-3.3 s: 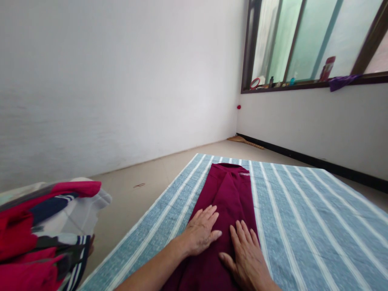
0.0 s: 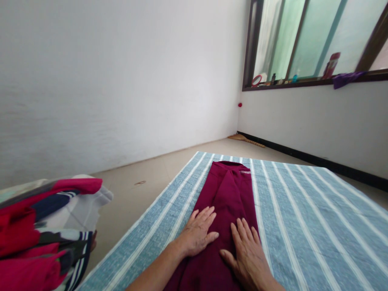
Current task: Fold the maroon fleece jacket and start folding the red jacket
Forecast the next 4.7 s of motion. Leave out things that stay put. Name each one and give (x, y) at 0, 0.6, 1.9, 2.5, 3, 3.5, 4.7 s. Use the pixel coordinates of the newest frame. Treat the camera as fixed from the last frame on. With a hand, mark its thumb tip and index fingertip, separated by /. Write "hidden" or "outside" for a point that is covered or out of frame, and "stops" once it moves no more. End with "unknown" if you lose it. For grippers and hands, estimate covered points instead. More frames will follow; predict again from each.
left hand: (217, 235)/(218, 215) (217, 235)/(217, 215) (217, 235)/(217, 215) (217, 235)/(218, 216) (229, 236)/(227, 215) (237, 246)/(230, 220) (235, 245)/(229, 220)

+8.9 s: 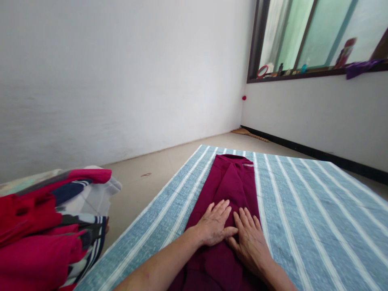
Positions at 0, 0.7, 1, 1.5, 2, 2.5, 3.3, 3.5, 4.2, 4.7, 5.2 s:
left hand: (238, 230)/(232, 209) (223, 223)/(224, 208) stops

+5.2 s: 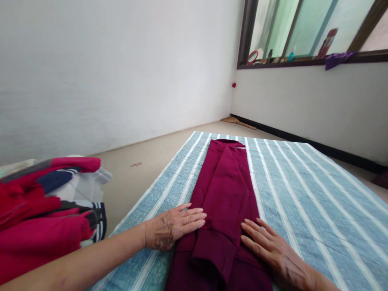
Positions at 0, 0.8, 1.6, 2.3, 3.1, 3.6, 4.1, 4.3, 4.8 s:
maroon fleece jacket: (224, 189) (224, 189) (226, 183) (225, 180) (224, 181) (225, 178) stops
left hand: (181, 238)/(207, 226) (180, 242)/(208, 224) (197, 182)/(199, 186) (203, 174)/(207, 171) (203, 170)/(203, 159) (211, 169)/(213, 164) (210, 173)/(212, 168) (211, 171)/(212, 169) (211, 167)/(214, 172)
right hand: (255, 254)/(239, 241) (255, 260)/(234, 235) (255, 199)/(245, 202) (246, 174)/(238, 178) (245, 175)/(237, 180) (252, 171)/(254, 173) (215, 181)/(215, 170) stops

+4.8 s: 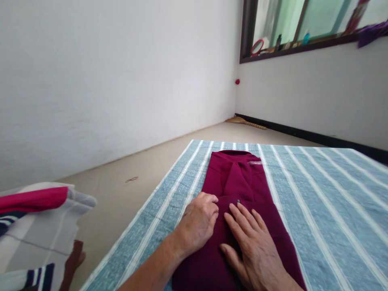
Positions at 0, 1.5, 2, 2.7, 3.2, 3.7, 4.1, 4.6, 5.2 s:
left hand: (215, 211)/(220, 219) (176, 187)/(177, 184) (210, 200)/(214, 203) (210, 200)/(216, 203) (208, 197)/(214, 200) (208, 199)/(216, 192) (210, 201)/(216, 193) (210, 202)/(215, 197) (209, 205)/(214, 200)

